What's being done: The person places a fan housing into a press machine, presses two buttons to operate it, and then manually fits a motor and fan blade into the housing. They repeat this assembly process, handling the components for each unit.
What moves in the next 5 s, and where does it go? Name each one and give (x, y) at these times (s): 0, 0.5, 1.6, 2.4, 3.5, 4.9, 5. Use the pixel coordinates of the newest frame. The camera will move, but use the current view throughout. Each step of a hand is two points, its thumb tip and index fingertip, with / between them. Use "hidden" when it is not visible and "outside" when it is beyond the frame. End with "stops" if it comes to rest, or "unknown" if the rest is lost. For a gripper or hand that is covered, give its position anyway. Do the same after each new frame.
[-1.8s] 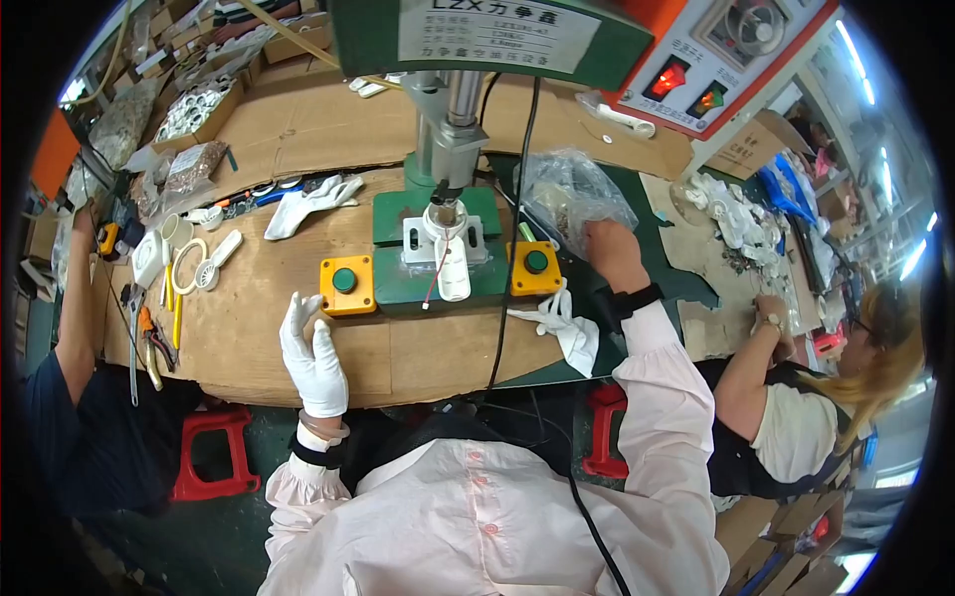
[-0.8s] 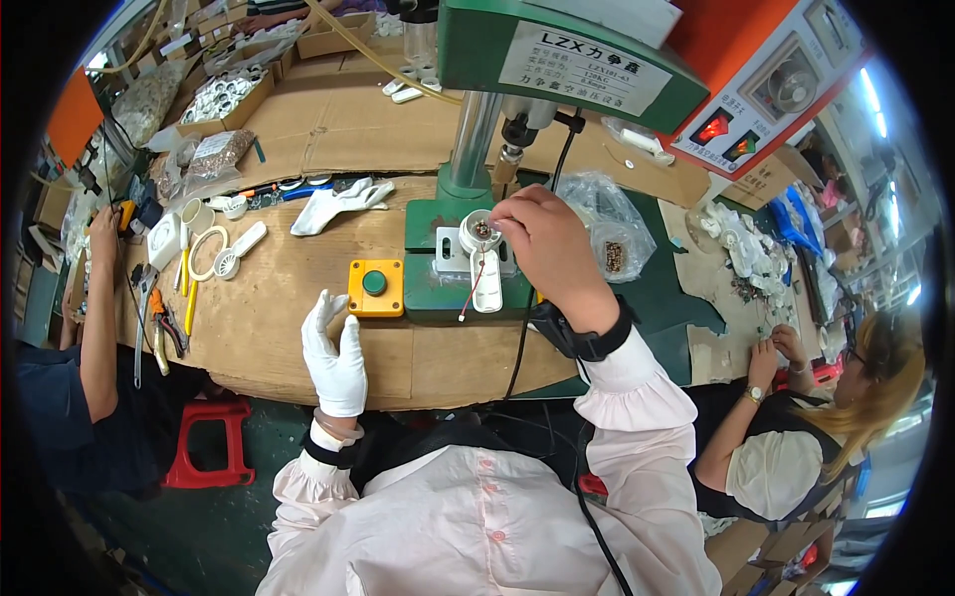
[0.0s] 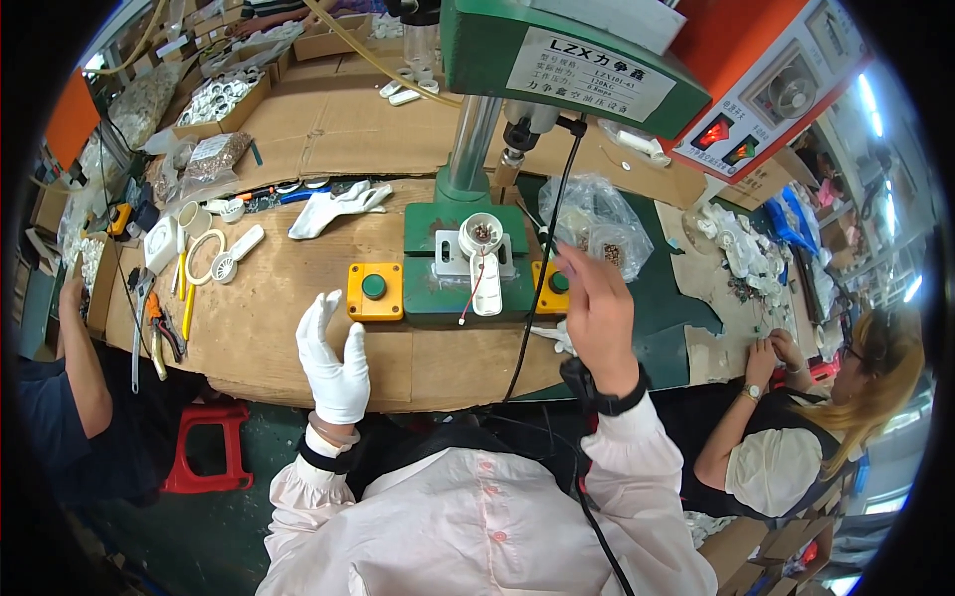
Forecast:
white fan housing: (483, 264) (483, 264) (482, 264) (492, 255) (401, 145) hidden hidden
left hand: (355, 327)/(324, 293) (391, 322)/(370, 280) (457, 293)/(467, 272) (497, 292)/(494, 283) (406, 139)/(409, 141) unknown
right hand: (570, 278)/(559, 250) (553, 316)/(564, 277) unknown

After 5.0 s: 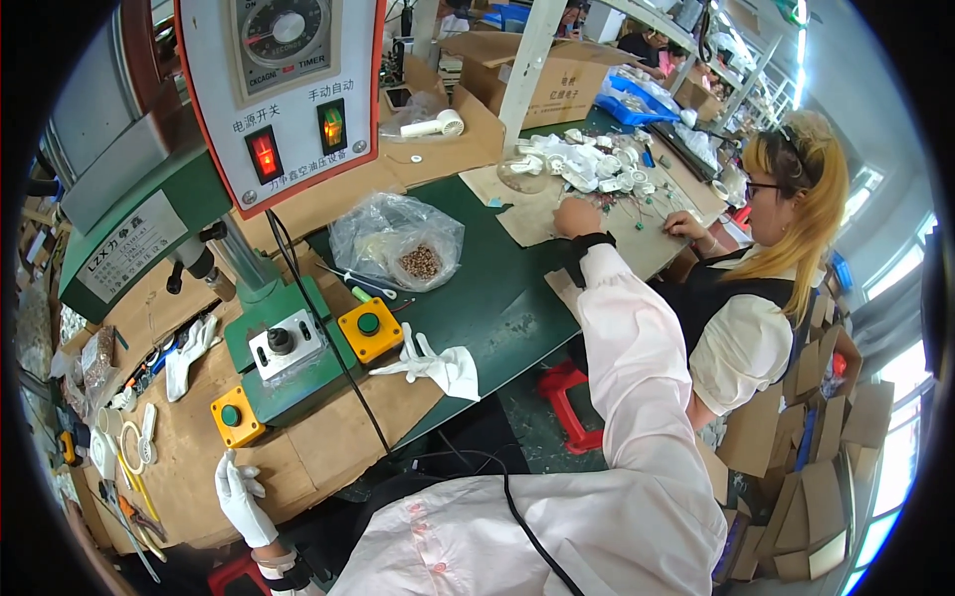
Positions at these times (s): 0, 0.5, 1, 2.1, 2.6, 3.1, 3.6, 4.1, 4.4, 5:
white fan housing: hidden hidden (570, 164) (537, 156) (382, 381) (454, 469) (444, 452) (324, 446) (306, 446) (312, 447)
thin translucent plastic wrapper: hidden hidden hidden (526, 178) (344, 318) (443, 403) (513, 410) (559, 412) (539, 406) hidden
right hand: (553, 214)/(562, 216) (485, 295)/(491, 281) (574, 174)/(568, 170) (537, 162)/(541, 125) (403, 424)/(390, 335) (451, 439)/(428, 382) (446, 449)/(423, 424) (557, 396)/(558, 389) (555, 396)/(553, 381) (508, 272)/(507, 264)

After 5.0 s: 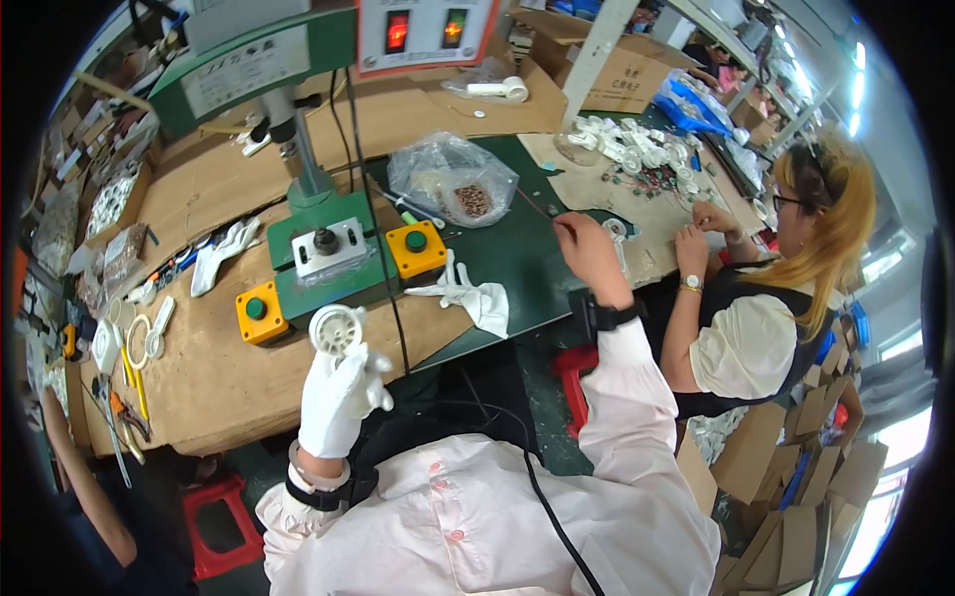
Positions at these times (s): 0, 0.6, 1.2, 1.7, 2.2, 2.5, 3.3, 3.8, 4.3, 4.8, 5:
white fan housing: (337, 346) (384, 311) (395, 325) (396, 329) (391, 334) (387, 337) (384, 341) (383, 341) (365, 329) stops
small green motor with wire: (554, 221) (408, 301) (414, 299) (392, 306) (388, 309) (382, 312) (376, 319) (373, 318) (350, 309) stops
left hand: (355, 348)/(358, 315) (411, 312)/(404, 298) (378, 311)/(404, 293) (376, 321)/(406, 306) (366, 318)/(395, 293) (352, 301)/(389, 278) (344, 304)/(381, 279) (342, 304)/(374, 276) (320, 296)/(356, 265) (337, 297)/(356, 270) (335, 297)/(353, 272)
right hand: (558, 227)/(557, 220) (420, 306)/(413, 297) (428, 310)/(413, 286) (411, 317)/(397, 295) (410, 316)/(392, 299) (403, 320)/(389, 301) (392, 323)/(381, 312) (385, 324)/(376, 309) (393, 370)/(369, 365) stops

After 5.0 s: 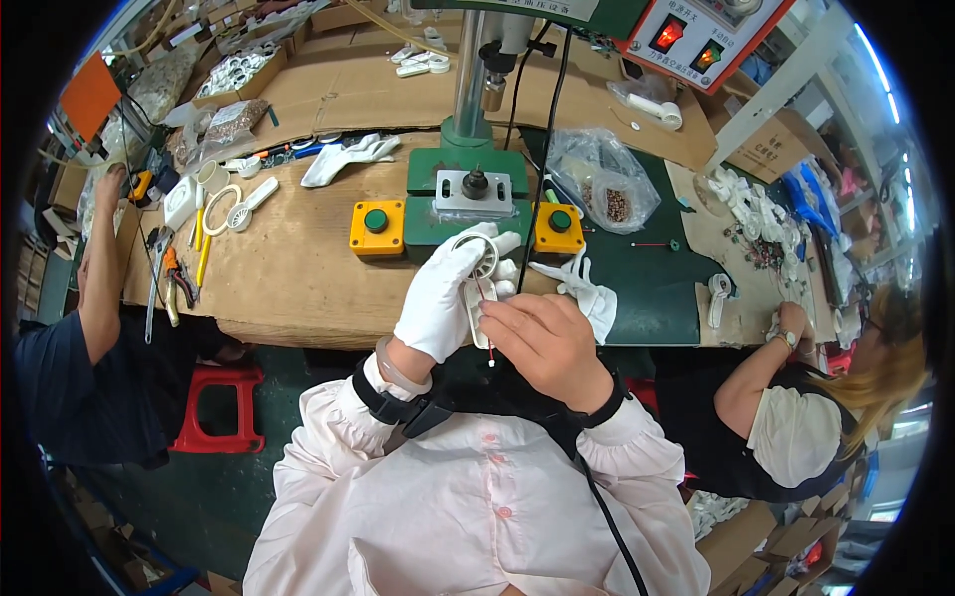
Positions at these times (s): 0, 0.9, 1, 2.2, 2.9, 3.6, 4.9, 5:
white fan housing: (477, 285) (480, 285) (484, 288) (483, 181) (479, 194) stops
small green motor with wire: (479, 259) (474, 259) (481, 263) (479, 154) (477, 167) stops
tiny copper bushing: hidden hidden hidden hidden hidden hidden (575, 183) (544, 178)
left hand: (470, 243)/(490, 226) (448, 234)/(486, 225) (447, 231)/(494, 225) (420, 168)/(494, 181) (397, 229)/(452, 233) (382, 253)/(361, 215) (328, 263)/(316, 237) (331, 261)/(317, 237)
right hand: (501, 340)/(488, 322) (511, 310)/(506, 282) (507, 281)/(501, 250) (501, 242)/(497, 222) (516, 258)/(511, 230) (603, 232)/(596, 207) (579, 193)/(585, 183) (555, 188)/(560, 176)

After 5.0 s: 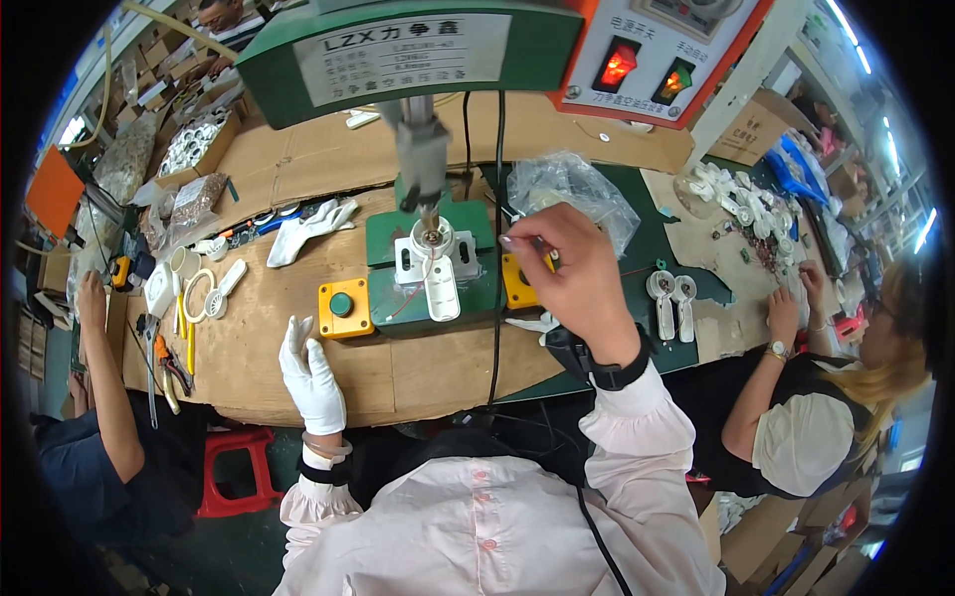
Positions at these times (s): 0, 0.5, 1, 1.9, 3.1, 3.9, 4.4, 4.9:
white fan housing: (437, 267) (437, 267) (437, 267) (437, 267) (438, 264) (395, 260) (358, 146) hidden
small green motor with wire: (433, 237) (433, 237) (433, 237) (433, 237) hidden (394, 235) hidden hidden
tiny copper bushing: (503, 238) (437, 230) (436, 231) (435, 235) hidden (395, 234) hidden hidden
left hand: (309, 343)/(292, 319) (319, 340)/(301, 317) (322, 341)/(306, 315) (375, 342)/(348, 308) (451, 290)/(464, 276) (404, 287)/(416, 273) (356, 179)/(350, 182) (285, 155)/(299, 151)
right hand: (517, 246)/(521, 232) (453, 227)/(449, 220) (461, 234)/(447, 222) (550, 316)/(552, 287) (558, 346)/(560, 332) (565, 350)/(563, 339) (603, 368)/(599, 358) (656, 316)/(679, 294)

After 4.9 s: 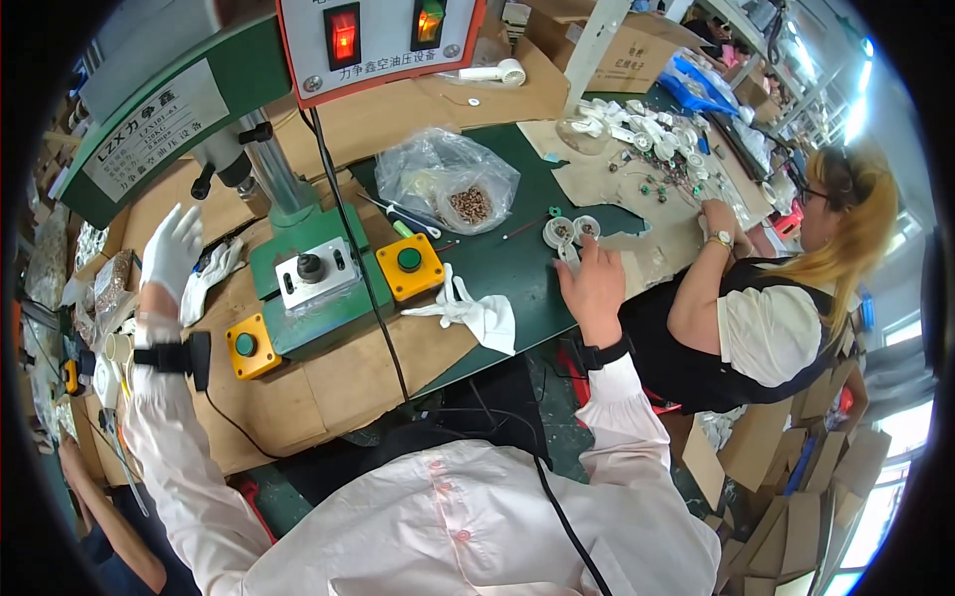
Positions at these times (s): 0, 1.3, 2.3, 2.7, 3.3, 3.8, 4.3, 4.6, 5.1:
white fan housing: (566, 246) (386, 365) (385, 360) (384, 359) (386, 359) (384, 358) (382, 357) (372, 361) (345, 316)
left hand: (174, 213)/(187, 205) (339, 345)/(367, 309) stops
right hand: (567, 265)/(585, 238) (391, 337)/(371, 325) (380, 343)/(370, 329) (380, 336)/(368, 320) (383, 340)/(368, 329) (379, 340)/(365, 329) (378, 336)/(364, 322) (378, 346)/(340, 306) (347, 308)/(302, 258)

